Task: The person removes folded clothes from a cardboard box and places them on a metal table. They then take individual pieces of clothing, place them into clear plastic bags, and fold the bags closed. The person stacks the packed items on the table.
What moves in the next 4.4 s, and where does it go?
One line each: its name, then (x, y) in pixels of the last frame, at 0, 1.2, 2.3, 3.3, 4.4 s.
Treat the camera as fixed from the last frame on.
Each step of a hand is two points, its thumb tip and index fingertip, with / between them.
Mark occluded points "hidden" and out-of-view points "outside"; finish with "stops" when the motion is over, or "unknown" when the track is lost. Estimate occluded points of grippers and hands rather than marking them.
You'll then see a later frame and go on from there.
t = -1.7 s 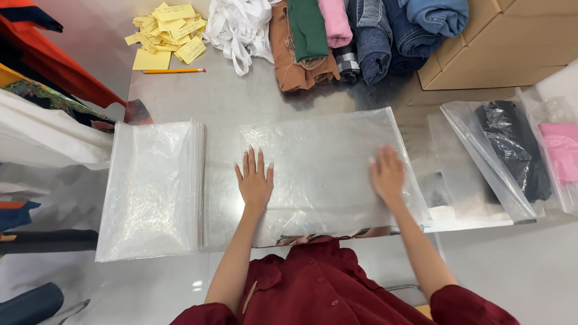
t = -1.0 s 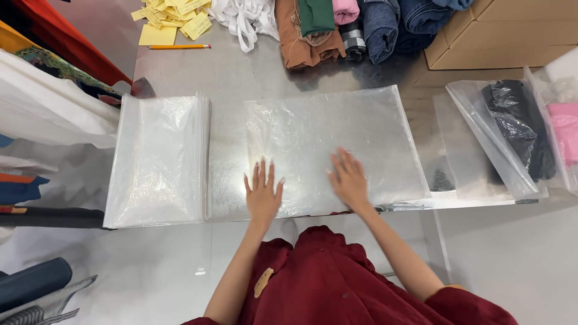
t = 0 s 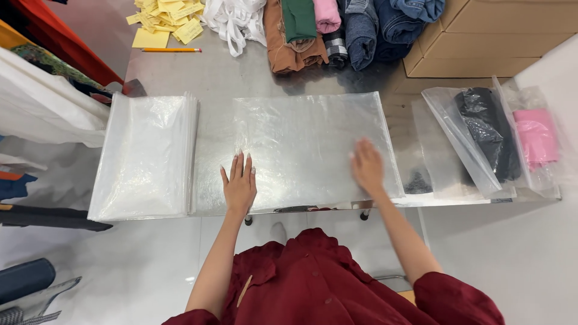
clear plastic bag: (314, 151) (345, 145) (353, 148) (347, 149) (352, 149)
left hand: (253, 170)/(250, 156) (332, 128)/(331, 132) (338, 145)/(331, 133) (326, 105)/(318, 94) (329, 155)/(321, 142)
right hand: (351, 155)/(356, 140) (396, 170)/(389, 158) (385, 148)/(394, 141) (367, 145)/(374, 127) (340, 177)/(338, 160)

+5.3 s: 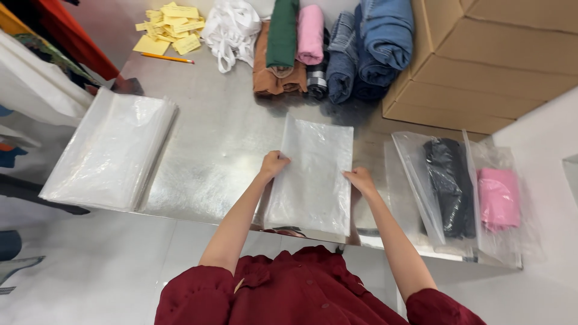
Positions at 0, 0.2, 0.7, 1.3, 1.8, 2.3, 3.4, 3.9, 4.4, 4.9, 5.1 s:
clear plastic bag: (313, 176) (301, 171) (127, 145) (124, 145) (118, 145) (130, 144) (129, 142) (124, 141) (114, 134) (102, 138) (99, 142)
left hand: (292, 160)/(287, 160) (280, 152)/(276, 152) (88, 127)/(92, 128) (85, 129)/(78, 125) (85, 125)/(75, 116) (131, 102)/(130, 88) (103, 127)/(104, 116) (102, 130)/(104, 118) (84, 150)/(83, 139) (77, 149)/(75, 137) (65, 128)/(72, 121)
right hand: (344, 174)/(348, 180) (330, 168)/(334, 168) (173, 144)/(181, 142) (156, 142)/(163, 142) (150, 138)/(160, 139) (130, 116)/(135, 100) (150, 112)/(159, 98) (130, 140)/(145, 126) (85, 170)/(97, 150) (130, 155)/(133, 141) (152, 129)/(154, 127)

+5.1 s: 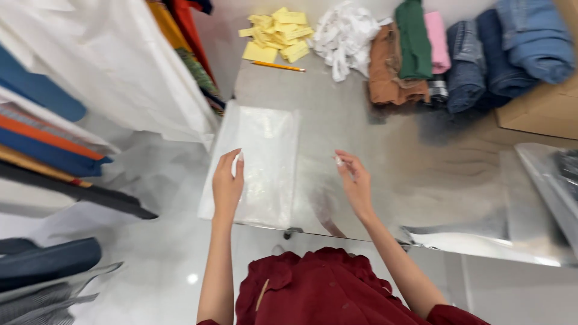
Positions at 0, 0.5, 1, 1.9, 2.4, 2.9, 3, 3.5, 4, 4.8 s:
clear plastic bag: (546, 194) (546, 194) (546, 194) (501, 187) (464, 182) (465, 185) (448, 180) (387, 180) (432, 184) (440, 187)
folded black garment: (569, 172) (569, 172) (569, 172) (513, 195) (459, 186) (467, 182) (447, 177) (373, 174) stops
left hand: (240, 159)/(240, 151) (350, 145)/(349, 140) (534, 198)/(501, 193) (474, 186)/(457, 187) (428, 195)/(411, 196) (474, 199)/(440, 190) (453, 193)/(418, 181) (398, 176)/(383, 175) (496, 199)/(495, 201) (484, 189)/(482, 194)
right hand: (338, 162)/(334, 159) (484, 179)/(462, 181) (532, 221)/(536, 225) (487, 188)/(484, 177) (502, 200)/(496, 191) (455, 194)/(455, 187) (436, 192)/(435, 183) (395, 188)/(390, 181) (494, 194)/(485, 190) (493, 204)/(493, 203)

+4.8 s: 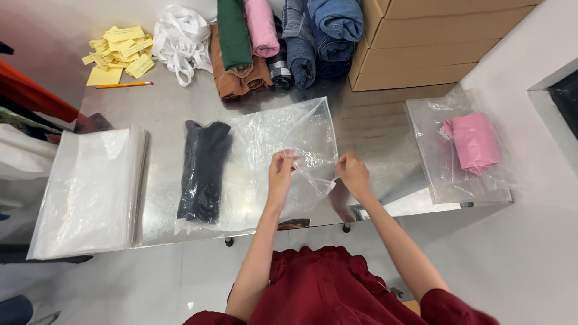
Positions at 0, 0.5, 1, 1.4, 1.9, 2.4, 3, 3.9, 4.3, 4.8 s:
clear plastic bag: (262, 164) (260, 159) (267, 165) (270, 170) (275, 179) (291, 181) (275, 175) (282, 174) stops
folded black garment: (204, 171) (204, 171) (208, 170) (207, 170) (231, 165) (307, 171) (401, 168) (291, 99) (271, 48) (268, 29)
left hand: (291, 156)/(292, 161) (300, 158)/(304, 158) (196, 174)/(187, 171) (191, 183)/(195, 185) (190, 169)/(198, 170) (199, 173)/(203, 170) (201, 178)/(185, 171) (279, 96)/(278, 106) (249, 48)/(249, 52) (217, 70)/(226, 71)
right hand: (340, 165)/(342, 164) (272, 139)/(261, 149) (231, 183)/(230, 178) (189, 174)/(216, 170) (224, 175)/(219, 170) (300, 165)/(306, 174) (379, 175)/(405, 161) (279, 95)/(292, 94) (262, 39)/(282, 43) (252, 12)/(267, 15)

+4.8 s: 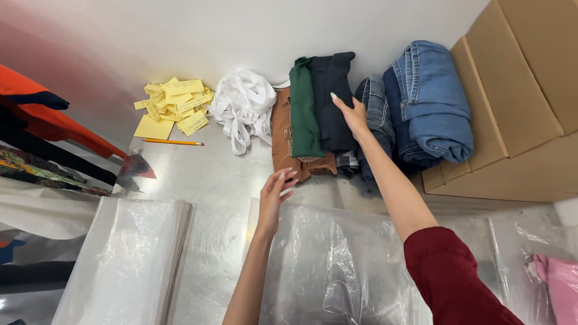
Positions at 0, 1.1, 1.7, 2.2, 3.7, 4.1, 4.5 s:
clear plastic bag: (334, 269) (325, 265) (309, 273) (307, 276) (323, 277) (353, 272) (360, 285)
folded black garment: (333, 102) (325, 113) stops
left hand: (283, 173)/(291, 169) (273, 204)/(264, 189) (265, 258)/(257, 240) (289, 298)/(282, 278) (248, 244)/(241, 241) (363, 254)/(358, 254) (366, 279)/(364, 265)
right hand: (326, 96)/(338, 95) (370, 224)/(380, 205) (352, 277)/(359, 260) (298, 308)/(291, 287) (385, 313)/(379, 294) (387, 308)/(381, 295) (393, 306)/(397, 311)

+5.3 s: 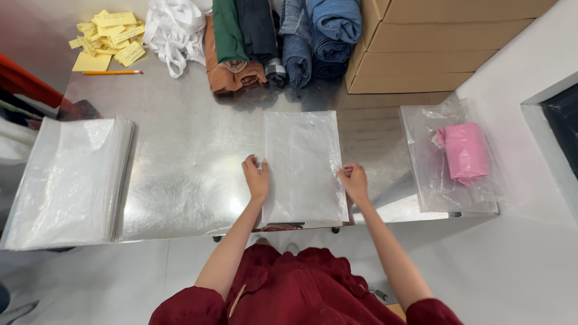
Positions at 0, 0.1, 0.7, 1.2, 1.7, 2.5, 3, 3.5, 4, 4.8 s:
clear plastic bag: (303, 168) (304, 169) (217, 163) (43, 185) (75, 186) (77, 182) (91, 182) (93, 181) (92, 179) (63, 183)
left hand: (265, 162)/(254, 156) (273, 165)/(266, 162) (183, 159)/(188, 144) (4, 193)/(6, 187) (41, 177)/(26, 163) (71, 139)/(67, 128) (72, 141)/(66, 127) (71, 144)/(67, 129) (61, 186)/(57, 172) (44, 180)/(49, 172)
right hand: (335, 170)/(345, 167) (335, 169)/(344, 170) (265, 165)/(271, 160) (107, 180)/(115, 171) (125, 175)/(134, 176) (96, 157)/(104, 142) (101, 146)/(112, 128) (107, 147)/(115, 128) (110, 158)/(108, 142) (133, 175)/(129, 163)

